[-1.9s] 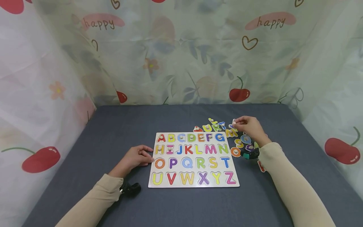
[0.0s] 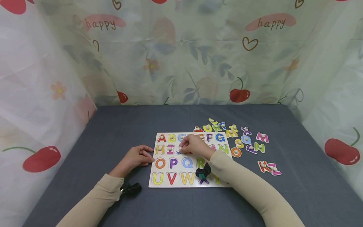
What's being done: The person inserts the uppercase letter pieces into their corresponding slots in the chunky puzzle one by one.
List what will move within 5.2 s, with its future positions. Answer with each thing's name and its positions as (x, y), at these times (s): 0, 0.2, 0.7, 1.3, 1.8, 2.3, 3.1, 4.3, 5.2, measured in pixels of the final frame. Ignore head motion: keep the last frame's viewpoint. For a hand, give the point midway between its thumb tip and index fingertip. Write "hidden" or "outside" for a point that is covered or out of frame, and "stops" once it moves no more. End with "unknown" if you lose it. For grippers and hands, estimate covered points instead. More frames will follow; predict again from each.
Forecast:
red letter K piece: (264, 166) (264, 166) (264, 166) (264, 166) (264, 166) (264, 166) (264, 166) (263, 159) (206, 138)
right hand: (180, 149) (180, 149) (181, 149) (186, 142) (211, 129) (245, 134) (260, 161) (259, 157) (205, 138)

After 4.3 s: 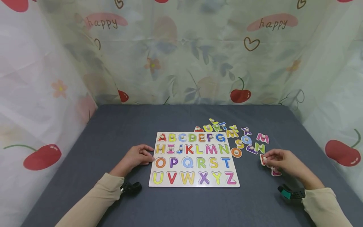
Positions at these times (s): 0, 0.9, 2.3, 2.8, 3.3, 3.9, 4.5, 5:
red letter K piece: (264, 160) (206, 138) (188, 149) stops
right hand: (259, 158) (205, 138) (186, 148) (187, 147) (200, 141) (224, 133) (216, 116) (212, 117)

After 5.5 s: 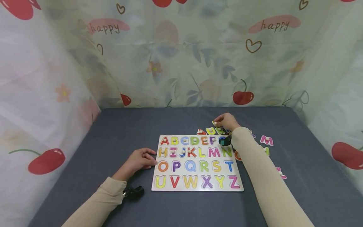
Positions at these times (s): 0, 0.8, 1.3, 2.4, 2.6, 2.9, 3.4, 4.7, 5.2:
yellow-green letter L piece: (216, 124) (211, 125) (203, 144) (200, 152) stops
right hand: (214, 123) (209, 126) (201, 143) (199, 151) (199, 151) (199, 152) (201, 150) (263, 126) (263, 131)

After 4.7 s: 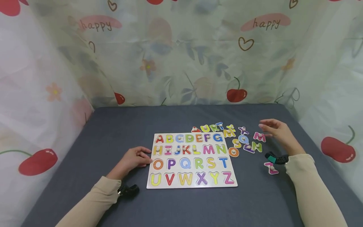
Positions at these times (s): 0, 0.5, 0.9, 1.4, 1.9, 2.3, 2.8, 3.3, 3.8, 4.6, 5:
pink letter M piece: (260, 137) (260, 137) (259, 137) (256, 132) (234, 127) (217, 135) (209, 146) (208, 149) stops
right hand: (256, 123) (256, 128) (255, 134) (252, 130) (233, 126) (216, 135) (208, 145) (206, 147) (206, 148) (208, 143) (228, 126)

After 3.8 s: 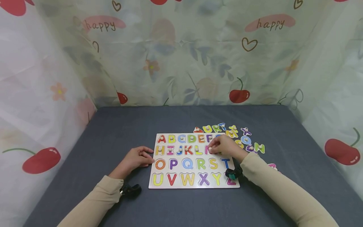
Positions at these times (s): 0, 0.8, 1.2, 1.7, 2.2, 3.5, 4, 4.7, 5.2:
green letter N piece: (259, 148) (259, 148) (259, 148) (259, 148) (259, 148) (245, 133) (227, 140) (223, 149) (223, 149)
right hand: (208, 148) (210, 144) (231, 127) (253, 129) (254, 143) (242, 134) (225, 140) (221, 147) (220, 149)

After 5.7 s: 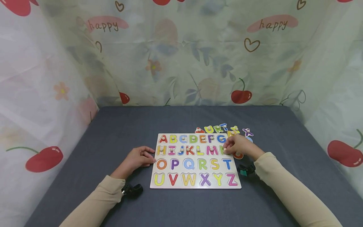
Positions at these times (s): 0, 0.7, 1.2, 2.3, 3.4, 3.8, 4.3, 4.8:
orange letter O piece: (238, 155) (238, 155) (238, 155) (236, 147) (168, 155) (161, 164) stops
right hand: (222, 149) (222, 147) (234, 144) (232, 146) (168, 155) (161, 162) stops

